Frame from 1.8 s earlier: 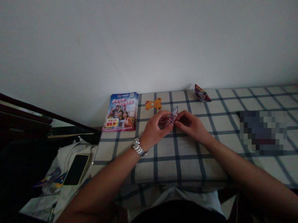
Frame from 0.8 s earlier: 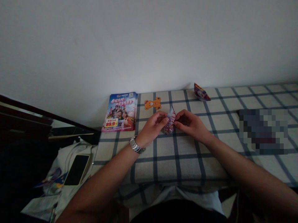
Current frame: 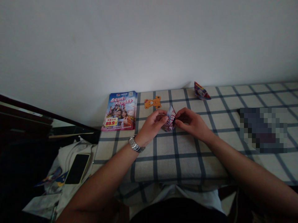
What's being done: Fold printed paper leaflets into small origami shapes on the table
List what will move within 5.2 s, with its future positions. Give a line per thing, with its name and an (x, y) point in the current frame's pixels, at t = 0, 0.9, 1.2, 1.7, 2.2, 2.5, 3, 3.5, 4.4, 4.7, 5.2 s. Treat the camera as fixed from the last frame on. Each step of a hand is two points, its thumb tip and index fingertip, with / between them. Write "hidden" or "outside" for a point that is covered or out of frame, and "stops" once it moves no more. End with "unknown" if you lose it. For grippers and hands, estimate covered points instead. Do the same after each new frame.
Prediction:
folded leaflet paper boat: (169, 120) (170, 120) (169, 117) (171, 115) (175, 113) (175, 113) (174, 114) (174, 113) stops
left hand: (170, 118)/(169, 116) (171, 118)/(168, 117) (173, 121)/(169, 114) (171, 123)/(168, 119) (168, 122)/(170, 122) (169, 123)/(171, 121) stops

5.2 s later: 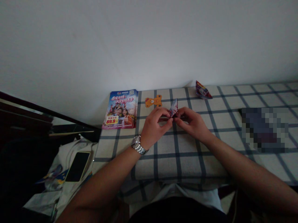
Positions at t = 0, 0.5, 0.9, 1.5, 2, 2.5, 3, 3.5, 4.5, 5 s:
folded leaflet paper boat: (174, 110) (173, 110) (173, 111) (173, 112) (173, 112) (169, 108) (167, 111) (168, 111) (170, 112) (171, 112)
left hand: (172, 120)/(171, 118) (170, 120)/(169, 118) (174, 121)/(168, 112) (176, 123)/(171, 108) (176, 122)/(170, 107) (167, 114)/(163, 104) (163, 111)/(163, 103) (163, 111)/(162, 107) (166, 115)/(166, 111) (164, 114)/(165, 113)
right hand: (175, 120)/(178, 119) (176, 120)/(178, 119) (176, 121)/(180, 109) (176, 123)/(179, 112) (176, 122)/(179, 111) (175, 122)/(175, 116) (178, 118)/(180, 115) (181, 115)/(181, 114) (181, 114)/(183, 112) (195, 103)/(196, 98)

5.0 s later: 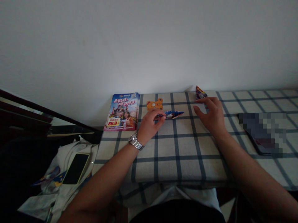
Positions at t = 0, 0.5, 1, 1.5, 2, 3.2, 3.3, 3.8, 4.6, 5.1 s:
folded leaflet paper boat: (201, 94) (201, 96) (196, 99) (179, 110) (178, 112) (189, 114) (191, 114) (181, 115) (185, 113) (179, 113)
left hand: (165, 117)/(166, 116) (165, 117)/(167, 116) (165, 114)/(164, 115) (162, 112)/(162, 112) (163, 111)/(162, 112) (167, 117)/(170, 111) (167, 116)/(169, 112) (166, 116)/(166, 110) (165, 115)/(166, 113) (165, 116)/(165, 113)
right hand: (195, 107)/(196, 103) (203, 104)/(209, 94) (203, 103)/(202, 101) (188, 115)/(186, 113) (185, 117)/(183, 113) (185, 124)/(185, 111) (187, 124)/(186, 110) (185, 121)/(183, 109) (186, 118)/(185, 105) (185, 117)/(186, 110)

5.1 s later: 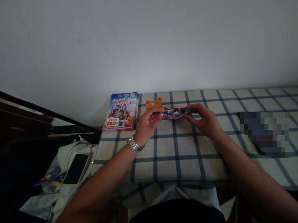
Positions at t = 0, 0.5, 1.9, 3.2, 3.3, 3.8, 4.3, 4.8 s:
folded leaflet paper boat: (177, 112) (178, 112) (179, 108) (180, 106) (180, 106) (178, 110) (176, 112) (175, 113)
left hand: (164, 115)/(164, 112) (165, 116)/(165, 112) (164, 115)/(164, 103) (165, 118)/(166, 116) (166, 119)/(166, 116) (165, 119)/(164, 113) (165, 118)/(163, 107) (165, 118)/(166, 112)
right hand: (185, 117)/(185, 109) (185, 117)/(186, 111) (189, 112)/(190, 108) (190, 109)/(192, 106) (190, 110)/(192, 107) (188, 113)/(189, 108) (186, 114)/(186, 110) (184, 116)/(183, 109)

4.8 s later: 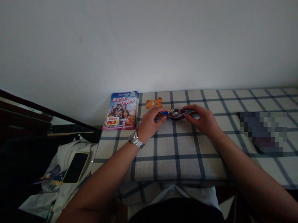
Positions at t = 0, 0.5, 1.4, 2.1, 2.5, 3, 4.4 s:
left hand: (165, 117)/(167, 112) (165, 117)/(167, 112) (165, 117)/(166, 113) (166, 116)/(166, 110) (170, 124)/(171, 112) (170, 124)/(171, 114) (172, 128)/(173, 116)
right hand: (184, 116)/(183, 109) (187, 113)/(184, 109) (185, 115)/(182, 112) (181, 123)/(178, 111) (181, 123)/(178, 111) (181, 125)/(177, 112) (179, 127)/(176, 117)

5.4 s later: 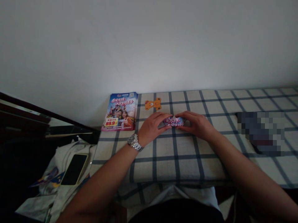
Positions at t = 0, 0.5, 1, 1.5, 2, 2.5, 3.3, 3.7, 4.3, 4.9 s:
folded leaflet paper boat: (173, 123) (173, 121) (184, 104) (196, 98) (197, 98) (199, 98) (199, 101) stops
folded leaflet paper boat: (174, 118) (173, 117) (184, 100) (197, 96) (197, 95) (200, 95) (201, 98) stops
left hand: (171, 127)/(173, 117) (169, 124)/(172, 116) (166, 121)/(168, 110) (166, 123)/(169, 116) (166, 123)/(168, 117) stops
right hand: (178, 127)/(175, 118) (180, 122)/(179, 116) (191, 109)/(191, 106) (200, 103)/(201, 101) (200, 103)/(202, 99) (197, 104)/(197, 102) (180, 121)/(180, 120) stops

